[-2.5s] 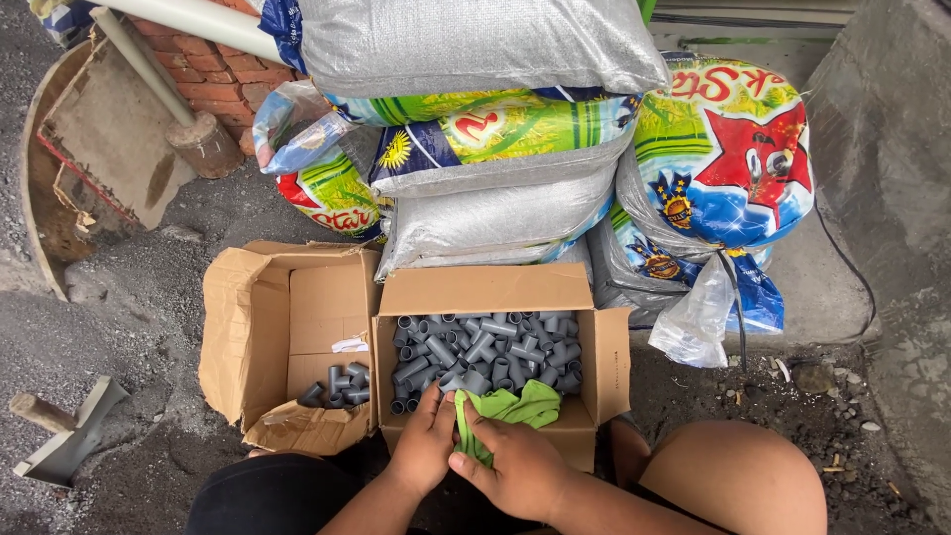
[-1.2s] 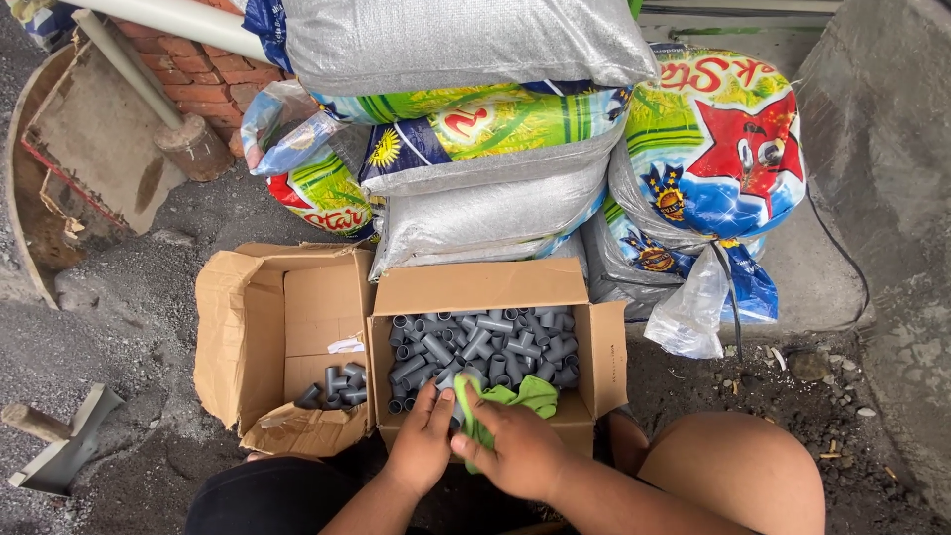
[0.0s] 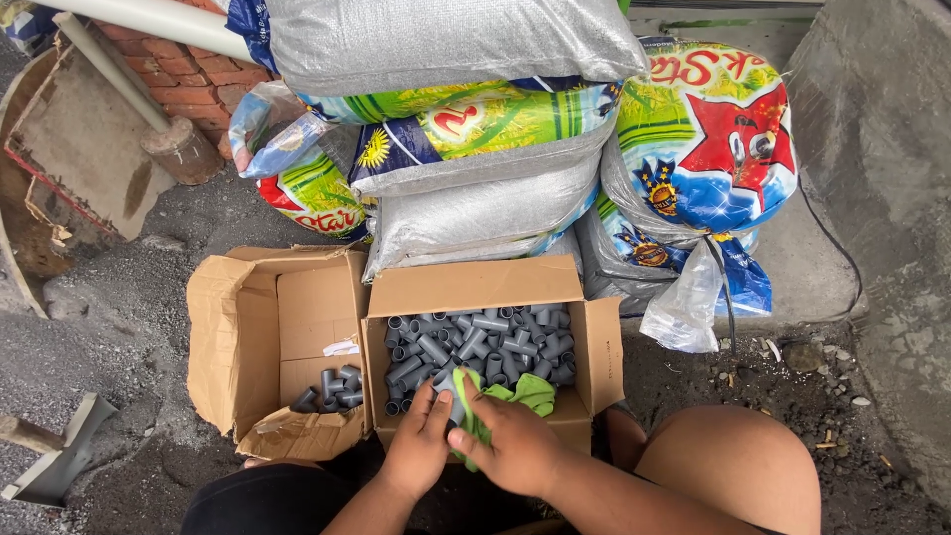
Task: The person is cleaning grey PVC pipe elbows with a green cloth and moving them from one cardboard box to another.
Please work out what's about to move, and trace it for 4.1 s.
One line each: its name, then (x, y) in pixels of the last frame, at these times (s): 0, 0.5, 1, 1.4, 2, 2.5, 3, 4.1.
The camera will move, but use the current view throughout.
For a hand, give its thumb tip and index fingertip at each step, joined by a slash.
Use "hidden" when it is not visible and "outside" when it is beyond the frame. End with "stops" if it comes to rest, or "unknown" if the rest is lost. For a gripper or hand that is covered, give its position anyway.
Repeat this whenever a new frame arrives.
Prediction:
grey PVC tee fitting: (452, 392) (454, 395) (444, 392) (448, 394) (444, 390) (457, 398) (470, 404) (467, 406)
left hand: (446, 393)/(457, 380) (452, 396)/(462, 383) (449, 394)/(449, 368) (457, 399)/(460, 374) (447, 390)/(446, 369) (464, 404)/(467, 381) (470, 412)/(475, 389) (480, 419)/(478, 392)
right hand: (451, 438)/(460, 373) (455, 432)/(470, 371) (448, 456)/(457, 381) (449, 459)/(467, 378) (458, 446)/(451, 389) (455, 451)/(478, 375) (463, 416)/(482, 366) (457, 435)/(485, 368)

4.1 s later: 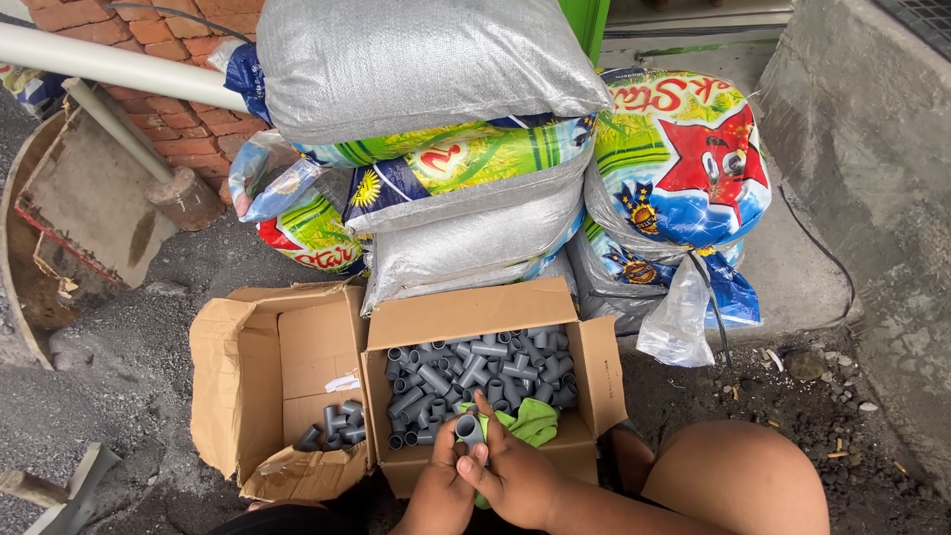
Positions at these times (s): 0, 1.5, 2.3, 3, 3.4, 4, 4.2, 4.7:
green cloth: (520, 427) (503, 443) (512, 434) (506, 440) (508, 436) stops
grey PVC tee fitting: (468, 434) (456, 447) stops
left hand: (481, 447)/(479, 419) (447, 427)/(464, 424) (443, 422)/(464, 423) (440, 430)/(461, 424) stops
right hand: (458, 463)/(483, 394) (475, 439)/(469, 427) (465, 454)/(463, 452) (472, 439)/(468, 439) (470, 440)/(466, 435) (461, 452)/(454, 442) (463, 445)/(460, 445) (464, 455)/(459, 454)

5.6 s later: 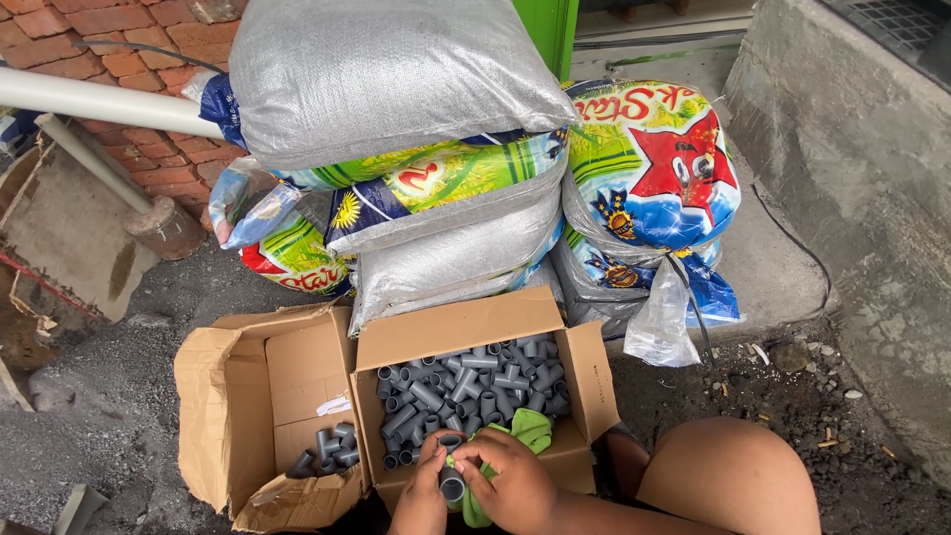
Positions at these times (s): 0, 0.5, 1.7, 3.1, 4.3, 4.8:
green cloth: (508, 444) (502, 451) (490, 462) (505, 447) (499, 459) (499, 460)
grey PVC tee fitting: (452, 467) (449, 463) (449, 445) (460, 438) (459, 449) (455, 453)
left hand: (440, 447)/(463, 437) (437, 438)/(465, 442) (442, 439)/(459, 433) (450, 461)/(459, 420) (469, 466)/(458, 443) (464, 466)/(455, 446)
right hand: (460, 461)/(455, 458) (459, 457)/(458, 448) (467, 443)/(459, 423) (463, 459)/(445, 446) (468, 453)/(463, 449) (463, 455)/(459, 450)

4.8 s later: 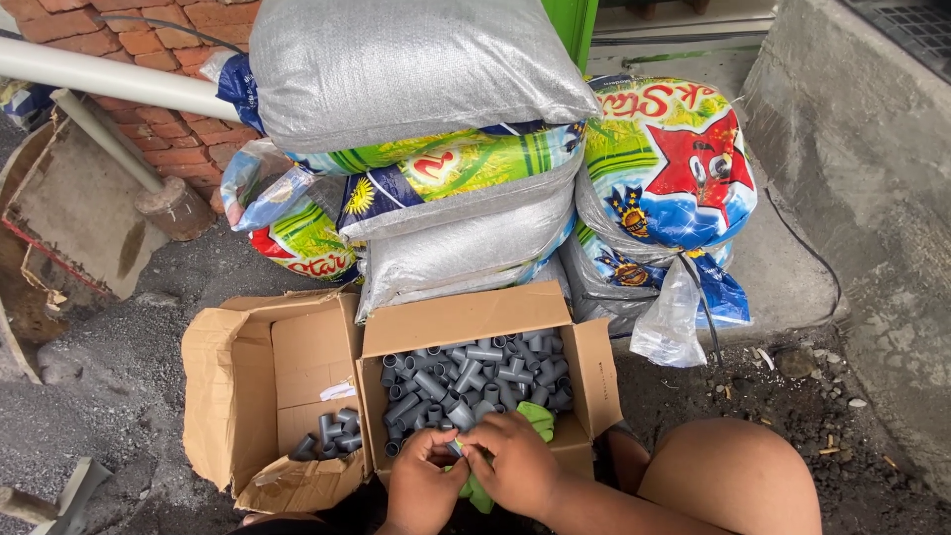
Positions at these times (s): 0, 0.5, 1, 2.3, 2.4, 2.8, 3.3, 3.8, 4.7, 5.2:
green cloth: (502, 450) (483, 473) (481, 467) (461, 478) (460, 477) (449, 494) (447, 496) (460, 484) (465, 465) (468, 448)
grey PVC tee fitting: (458, 441) (461, 432) (458, 425) (435, 432) (434, 436) (417, 447) (427, 435) (429, 429) (440, 414) (439, 400)
left hand: (467, 455)/(458, 435) (466, 444)/(454, 421) (454, 434)/(447, 402) (442, 451)/(429, 420) (438, 457)/(422, 426) (425, 478)/(401, 451) (433, 464)/(409, 441) (431, 460)/(406, 441) (443, 442)/(423, 408) (444, 424)/(428, 371)
right hand: (467, 444)/(463, 438) (477, 427)/(473, 421) (478, 420)/(474, 417) (461, 439)/(455, 431) (463, 436)/(456, 427) (444, 439)/(440, 429) (444, 454)/(440, 444) (471, 427)/(466, 417) (462, 406)/(454, 398) (460, 400)/(458, 390)

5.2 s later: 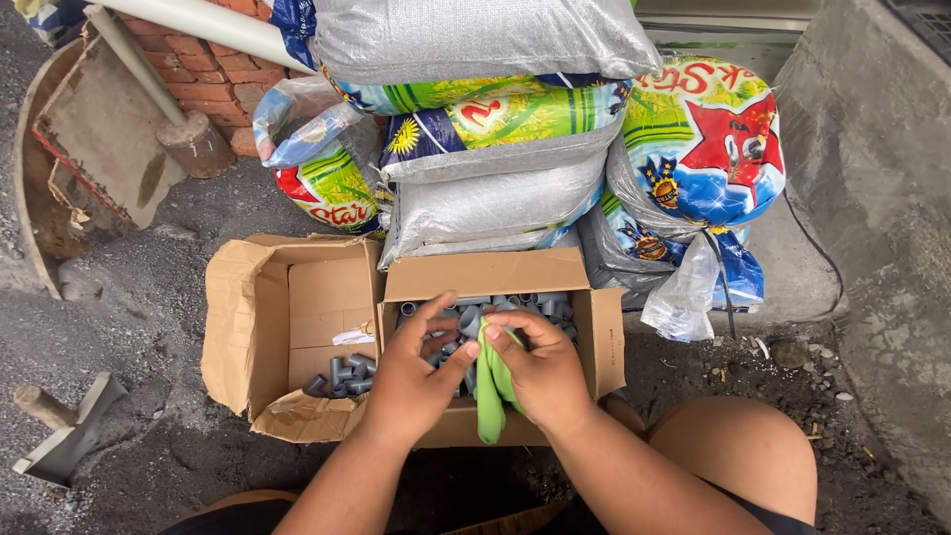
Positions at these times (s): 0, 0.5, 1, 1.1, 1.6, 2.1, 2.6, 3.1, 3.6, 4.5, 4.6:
green cloth: (493, 376) (483, 361) (497, 379) (498, 384) (514, 374) (511, 370) (499, 380) (478, 391) (476, 402) (474, 431) (475, 433)
grey PVC tee fitting: (470, 330) (512, 320) (501, 318) (502, 326) (501, 329) (491, 341) (492, 307) (480, 329) (464, 363) (455, 379) (443, 381)
left hand: (475, 351)/(461, 303) (453, 320)/(467, 312) (476, 332)/(485, 326) (476, 334)/(480, 324) (476, 348)/(493, 334) (472, 342)/(481, 328) (464, 333)/(478, 324) (456, 333)/(466, 347) (455, 342)/(469, 345) (462, 386)/(463, 368) (448, 387)/(447, 372)
right hand: (490, 332)/(487, 323) (515, 328)/(537, 275) (499, 336)/(518, 305) (502, 337)/(517, 311) (505, 332)/(504, 319) (497, 331)/(490, 324) (496, 309)/(492, 298) (486, 343)/(492, 323) (480, 373)/(482, 351) (467, 365)/(456, 352) (459, 383)/(451, 388)

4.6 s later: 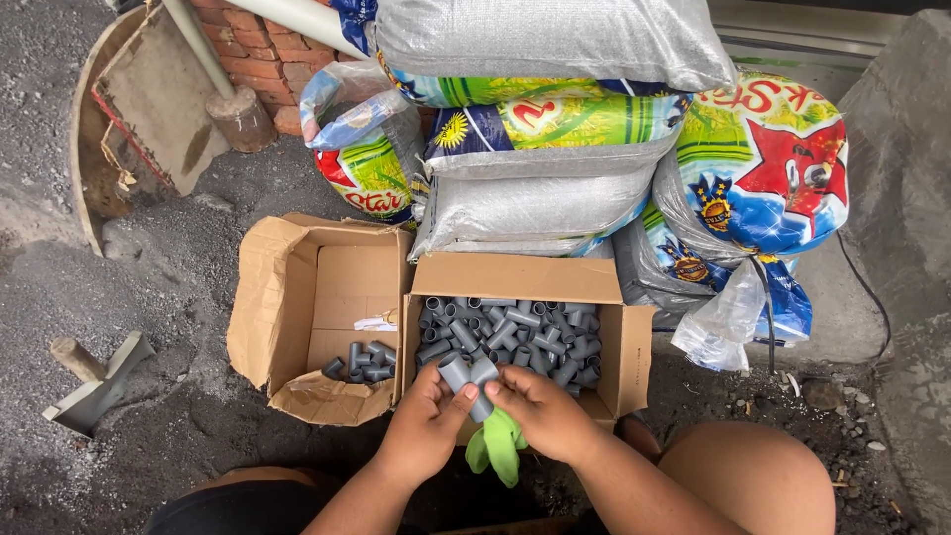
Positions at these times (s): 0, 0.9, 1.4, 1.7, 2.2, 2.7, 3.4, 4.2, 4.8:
green cloth: (498, 441) (485, 424) (476, 409) (475, 412) (478, 412) (479, 409) (481, 405) (577, 331) (573, 356)
grey PVC tee fitting: (470, 383) (447, 379) (444, 376) (441, 375) (452, 371) (444, 364) (432, 371) (344, 326) (344, 326)
left hand: (474, 391)/(473, 374) (455, 384)/(457, 382) (456, 382)/(460, 373) (449, 374)/(456, 372) (462, 391)/(460, 355) (451, 371)/(456, 360) (438, 370)/(441, 370) (408, 361)/(401, 353) (452, 381)/(450, 365)
right hand: (487, 388)/(476, 391) (466, 385)/(458, 359) (468, 376)/(465, 369) (457, 384)/(454, 362) (476, 376)/(470, 364) (465, 379)/(460, 372) (492, 355)/(489, 354) (667, 295)/(670, 293) (516, 416)/(507, 422)

